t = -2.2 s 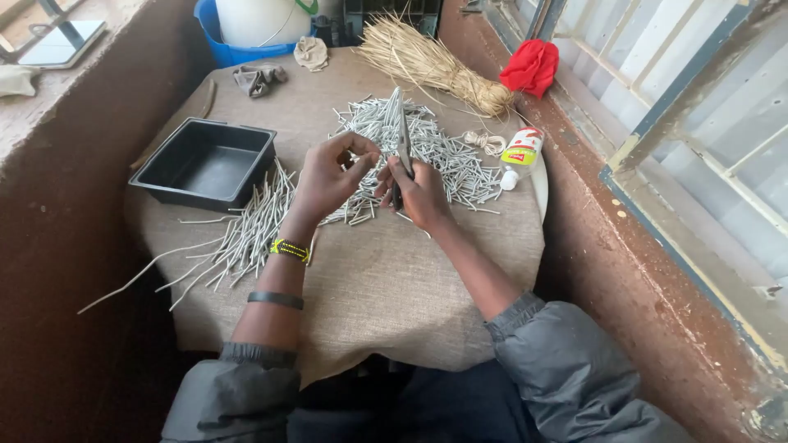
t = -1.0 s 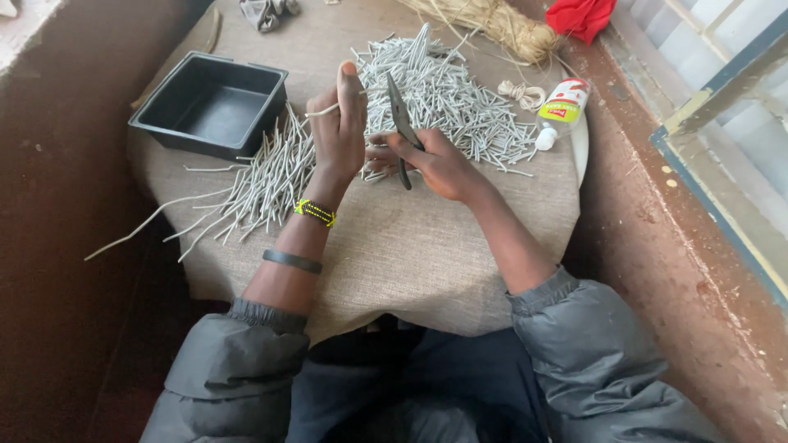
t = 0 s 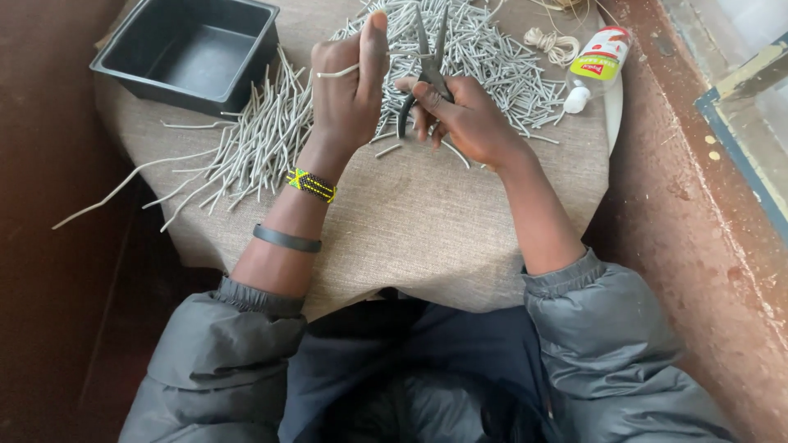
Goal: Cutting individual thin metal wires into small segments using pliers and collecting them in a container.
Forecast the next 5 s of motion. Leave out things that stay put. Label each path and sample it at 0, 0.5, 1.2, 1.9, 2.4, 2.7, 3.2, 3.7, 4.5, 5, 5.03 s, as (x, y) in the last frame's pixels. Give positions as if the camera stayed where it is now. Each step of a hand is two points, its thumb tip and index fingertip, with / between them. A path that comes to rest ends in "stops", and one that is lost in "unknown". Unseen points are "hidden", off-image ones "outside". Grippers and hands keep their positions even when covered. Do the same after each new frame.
long-nose pliers: (430, 71) (424, 76) (419, 78) (420, 78) (416, 76) (413, 81) (413, 83) (411, 83) (405, 84) (412, 92) (411, 92)
thin grey wire: (355, 68) (358, 112) (351, 99) (351, 112) (352, 118) (351, 118) (348, 109) (349, 108) (341, 135) (297, 94) (299, 102)
left hand: (378, 27)/(376, 87) (401, 60)/(386, 113) (390, 51)/(375, 111) (385, 54)/(391, 115) (387, 53)/(384, 115) (385, 50)/(385, 118) (377, 48)/(378, 112) (381, 47)/(384, 111) (380, 62)/(375, 113) (343, 41)/(324, 101) (338, 51)/(318, 100)
right hand: (414, 89)/(392, 87) (407, 86)/(399, 117) (395, 91)/(409, 134) (392, 106)/(400, 131) (400, 95)/(408, 138) (387, 96)/(396, 138) (383, 108)/(393, 148) (392, 98)/(398, 139) (387, 94)/(394, 144) (392, 95)/(364, 117) (390, 96)/(364, 121)

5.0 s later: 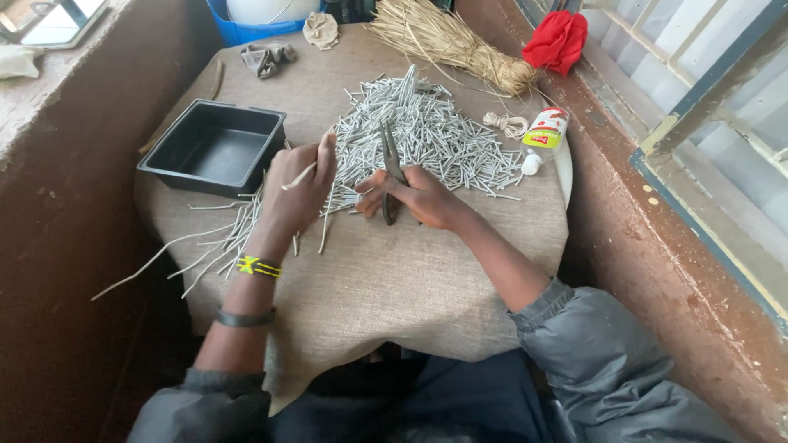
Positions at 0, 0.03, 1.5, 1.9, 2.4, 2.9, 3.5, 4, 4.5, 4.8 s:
long-nose pliers: (393, 169) (392, 169) (424, 145) (412, 155) (403, 170) (401, 164) (412, 158) (408, 161) (410, 164) (410, 157)
thin grey wire: hidden hidden (376, 131) (318, 104) (313, 136) (345, 151) (369, 188) (359, 182) (354, 182) (353, 174)
left hand: (336, 136)/(323, 180) (332, 144)/(317, 180) (374, 137)/(383, 123) (337, 90)/(347, 105) (336, 106)/(369, 148) (360, 127)/(390, 153) (395, 160)/(384, 189) (369, 148)/(373, 197) (369, 146)/(369, 192) (361, 138)/(372, 189)
right hand: (376, 173)/(355, 190) (375, 174)/(356, 194) (405, 145)/(391, 157) (391, 161)/(378, 172) (383, 178)/(365, 187) (381, 178)/(365, 175) (392, 161)/(393, 190) (383, 195)/(380, 199) (379, 176)/(399, 211) (386, 172)/(391, 197)

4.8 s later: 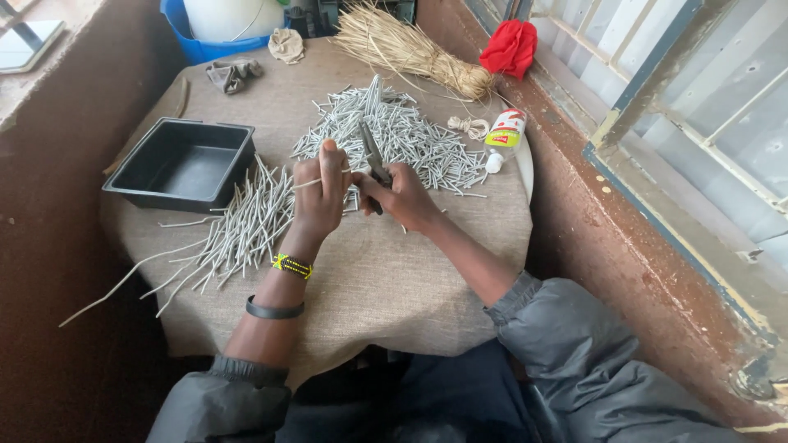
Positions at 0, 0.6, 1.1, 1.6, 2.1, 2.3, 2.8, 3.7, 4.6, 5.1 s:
long-nose pliers: (374, 161) (371, 161) (370, 156) (360, 165) (362, 171) (373, 156) (423, 132) (424, 129) (382, 147) (405, 141)
thin grey wire: (319, 180) (314, 178) (312, 175) (293, 159) (246, 170) (235, 188) hidden hidden hidden hidden
left hand: (324, 145)/(340, 194) (318, 141)/(342, 192) (315, 140)/(340, 189) (295, 126)/(316, 183) (255, 134)/(258, 182) (251, 181)/(225, 195) (288, 195)/(301, 180) (355, 197)/(348, 187) (348, 205)/(351, 194) (357, 118)/(355, 123)
right hand: (352, 177)/(359, 200) (353, 165)/(359, 209) (357, 163)/(369, 205) (332, 181)/(322, 194) (345, 179)/(329, 196) (355, 164)/(344, 195) (409, 129)/(384, 163) (408, 128)/(384, 162) (360, 156)/(374, 197) (383, 138)/(376, 168)

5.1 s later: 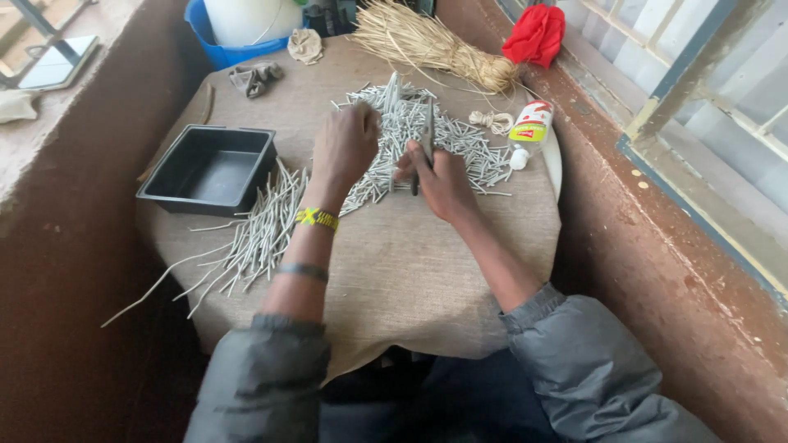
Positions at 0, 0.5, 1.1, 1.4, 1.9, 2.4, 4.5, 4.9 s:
folded bundle of grey wires: (392, 95) (392, 95) (381, 112) (382, 109) (382, 113) (379, 113) hidden (384, 133)
left hand: (378, 120)/(376, 124) (361, 105)/(352, 93) (368, 114)/(383, 124) (367, 116)/(379, 112) (377, 159)/(385, 138) (396, 151)/(388, 136) unknown
right hand: (405, 141)/(399, 171) (421, 154)/(432, 163) (388, 128)/(384, 122) (389, 125)/(384, 122) (387, 136)/(380, 148) (392, 143)/(388, 137) (406, 221)/(408, 218) (395, 161)/(402, 189)

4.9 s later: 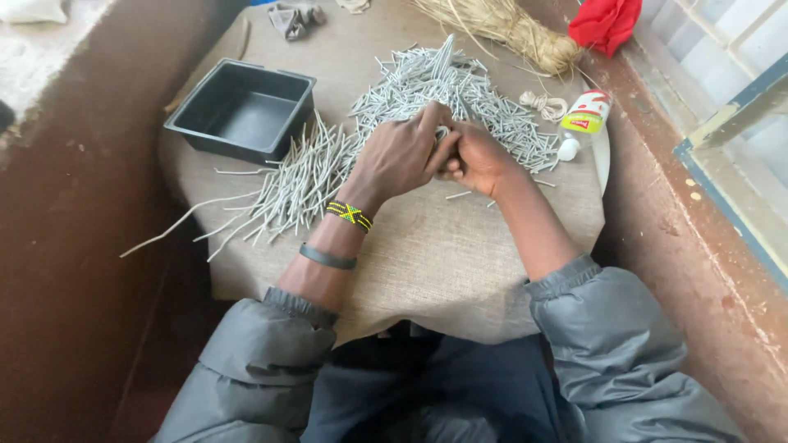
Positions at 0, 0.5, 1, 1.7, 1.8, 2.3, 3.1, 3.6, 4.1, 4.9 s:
folded bundle of grey wires: (438, 76) (443, 46) (441, 48) (426, 103) (425, 104) (440, 73) (445, 51) (450, 37) stops
thin grey wire: hidden hidden (451, 101) (444, 145) (443, 142) (450, 144) (449, 126) (444, 113) (439, 101) (436, 101)
left hand: (453, 142)/(446, 128) (451, 103)/(442, 92) (435, 62)/(428, 65) (439, 94)/(423, 101) (435, 92)/(422, 99) (446, 104)/(438, 100) (432, 88)/(428, 99) (403, 69)/(409, 87) (440, 101)/(426, 117) (423, 77)/(414, 124)
right hand: (440, 110)/(443, 143) (435, 83)/(442, 107) (464, 57)/(460, 96) (443, 76)/(452, 110) (443, 77)/(457, 110) (438, 81)/(445, 124) (467, 64)/(457, 119) (484, 56)/(473, 102) (447, 73)/(458, 131) (507, 54)/(489, 108)

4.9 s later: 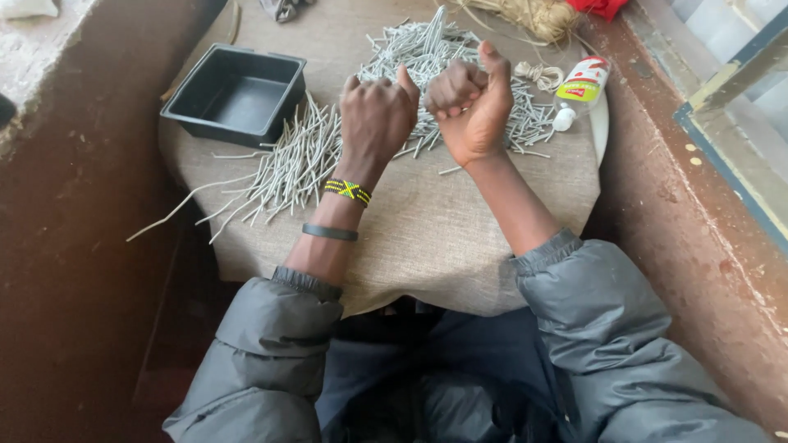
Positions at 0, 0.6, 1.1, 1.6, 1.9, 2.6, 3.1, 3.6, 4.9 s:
thin grey wire: (422, 98) (459, 112) (465, 135) (471, 120) (475, 117) (444, 93) (469, 70) (452, 65) hidden
left hand: (410, 76)/(402, 123) (447, 108)/(421, 138) (463, 141)/(426, 158) (469, 125)/(440, 149) (471, 124)/(442, 145) (440, 101)/(407, 135) (457, 92)/(436, 139) (431, 91)/(411, 118) (333, 47)/(366, 95)
right hand: (488, 49)/(474, 103) (458, 62)/(466, 96) (448, 60)/(478, 90) (503, 39)/(496, 89) (519, 40)/(504, 82) (449, 71)/(439, 67) (467, 47)/(452, 59) (452, 54)/(440, 52) (395, 115)/(402, 106)

